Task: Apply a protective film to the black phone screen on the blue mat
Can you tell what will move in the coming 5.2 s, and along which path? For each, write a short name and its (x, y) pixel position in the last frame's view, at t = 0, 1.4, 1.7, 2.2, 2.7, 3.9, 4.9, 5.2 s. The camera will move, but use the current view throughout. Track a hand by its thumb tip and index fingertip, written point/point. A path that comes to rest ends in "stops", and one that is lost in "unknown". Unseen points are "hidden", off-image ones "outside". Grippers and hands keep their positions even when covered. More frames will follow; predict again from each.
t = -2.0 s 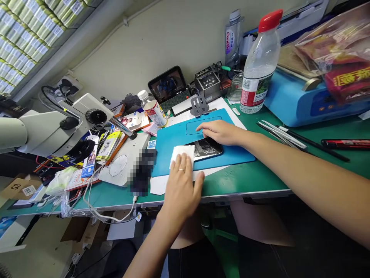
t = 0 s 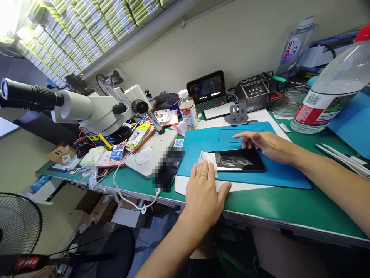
white cleaning wipe: (206, 161) (240, 156) (234, 158) (243, 154) (226, 158) (240, 162) (212, 159) (213, 155)
left hand: (230, 183)/(212, 163) (288, 192)/(254, 159) (267, 185)/(243, 159) (293, 176)/(258, 153) (256, 185)/(235, 161) (288, 202)/(259, 168) (227, 183)/(221, 165) (235, 173)/(220, 157)
right hand: (252, 132)/(231, 140) (250, 132)/(235, 143) (255, 129)/(238, 141) (259, 126)/(242, 140) (250, 128)/(261, 148) (244, 134)/(248, 151) (250, 133)/(247, 150) (248, 133)/(246, 149)

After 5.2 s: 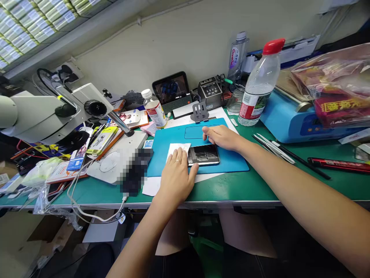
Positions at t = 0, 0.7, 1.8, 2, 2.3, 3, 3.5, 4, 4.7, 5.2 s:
white cleaning wipe: (179, 150) (180, 157) (167, 142) (165, 142) (161, 141) stops
clear black-edged screen protector: (199, 132) (199, 132) (199, 132) (200, 133) (200, 133) (198, 130) (196, 131) (191, 130) (181, 128) (190, 141)
left hand: (195, 164)/(185, 151) (202, 177)/(192, 159) (163, 139)/(169, 140) (172, 140)/(174, 138) (183, 143)/(184, 141) (177, 135)/(186, 139) (176, 133)/(184, 138) (188, 140)/(184, 130) (189, 139)/(178, 117) (193, 155)/(191, 137)
right hand: (202, 127)/(205, 142) (205, 123)/(206, 137) (205, 135)/(205, 119) (205, 137)/(206, 120) (205, 138)/(207, 122) (203, 136)/(204, 122) (202, 138)/(202, 121) (196, 137)/(193, 116) (197, 133)/(191, 113) (204, 151)/(198, 119)

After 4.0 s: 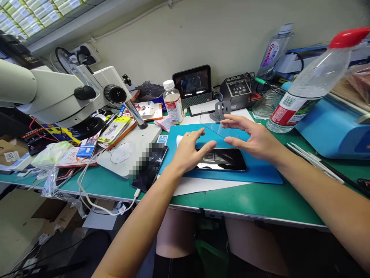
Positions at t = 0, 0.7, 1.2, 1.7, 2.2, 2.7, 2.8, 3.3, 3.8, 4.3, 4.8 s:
clear black-edged screen protector: (223, 131) (215, 129) (220, 144) (223, 155) (217, 158) stops
left hand: (213, 142)/(208, 131) (219, 142)/(208, 115) (218, 159)/(216, 139) (219, 170)/(218, 141) (201, 171)/(198, 149) (200, 169)/(199, 149) (200, 169)/(199, 149) (201, 169)/(200, 150) (201, 169)/(199, 150) (200, 170)/(198, 148) (197, 169)/(198, 146)
right hand: (224, 140)/(222, 116) (232, 137)/(222, 112) (235, 158)/(229, 120) (238, 169)/(227, 144) (239, 172)/(228, 147) (239, 177)/(227, 149) (239, 177)/(227, 149) (240, 178)/(226, 150) (239, 177)/(226, 150) (237, 165)/(228, 149) (240, 172)/(227, 148)

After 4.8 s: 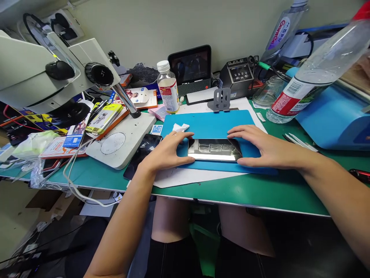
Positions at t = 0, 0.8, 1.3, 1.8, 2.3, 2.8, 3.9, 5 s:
white cleaning wipe: (181, 127) (181, 127) (181, 127) (183, 128) (195, 143) (243, 141) (209, 140) (205, 141)
left hand: (194, 158)/(196, 134) (194, 157)/(197, 137) (196, 156)/(197, 137) (178, 132)/(182, 130) (193, 150)/(197, 152) (252, 153)/(241, 151) (221, 158)/(216, 145) (209, 161)/(211, 145)
right hand: (238, 162)/(226, 137) (245, 142)/(231, 141) (243, 140)/(231, 140) (241, 129)/(229, 130) (228, 125)/(217, 122) (254, 115)/(227, 118) (235, 130)/(229, 133) (238, 167)/(233, 144)

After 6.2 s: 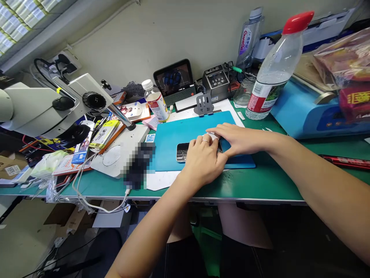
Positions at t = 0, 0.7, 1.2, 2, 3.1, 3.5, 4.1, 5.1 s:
white cleaning wipe: (213, 137) (185, 143) (190, 140) (177, 143) (178, 148) (184, 155) (191, 157) (199, 148)
left hand: (220, 150)/(217, 144) (187, 159)/(191, 150) (189, 155)/(193, 149) (178, 156)/(183, 146) (191, 173)/(178, 153) (190, 183)/(182, 157) (200, 181)/(197, 160) (216, 167)/(205, 149)
right hand: (217, 158)/(203, 135) (218, 161)/(203, 135) (217, 161)/(202, 133) (217, 161)/(203, 133) (217, 159)/(203, 132) (211, 141)/(206, 138) (224, 155)/(210, 141) (220, 153)/(211, 141)

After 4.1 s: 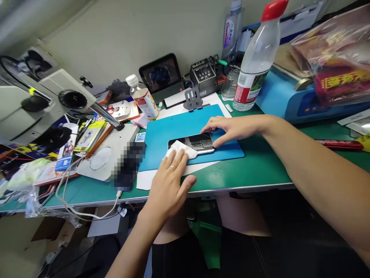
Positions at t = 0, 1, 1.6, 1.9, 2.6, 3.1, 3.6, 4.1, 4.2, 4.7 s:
white cleaning wipe: (182, 151) (190, 141) (184, 140) (177, 138) (175, 148) (174, 148) (190, 144) (192, 141) (204, 144) (195, 141)
left hand: (193, 173)/(188, 153) (207, 159)/(196, 142) (212, 157)/(192, 138) (205, 153)/(186, 137) (194, 164)/(183, 146) (188, 170)/(180, 149) (209, 167)/(197, 144) (220, 161)/(201, 140) (232, 166)/(212, 142) (207, 162)/(207, 144)
right hand: (214, 146)/(200, 134) (210, 145)/(202, 134) (210, 148)/(199, 131) (210, 149)/(198, 131) (208, 123)/(197, 126) (207, 120)/(198, 127) (208, 117)/(198, 130) stops

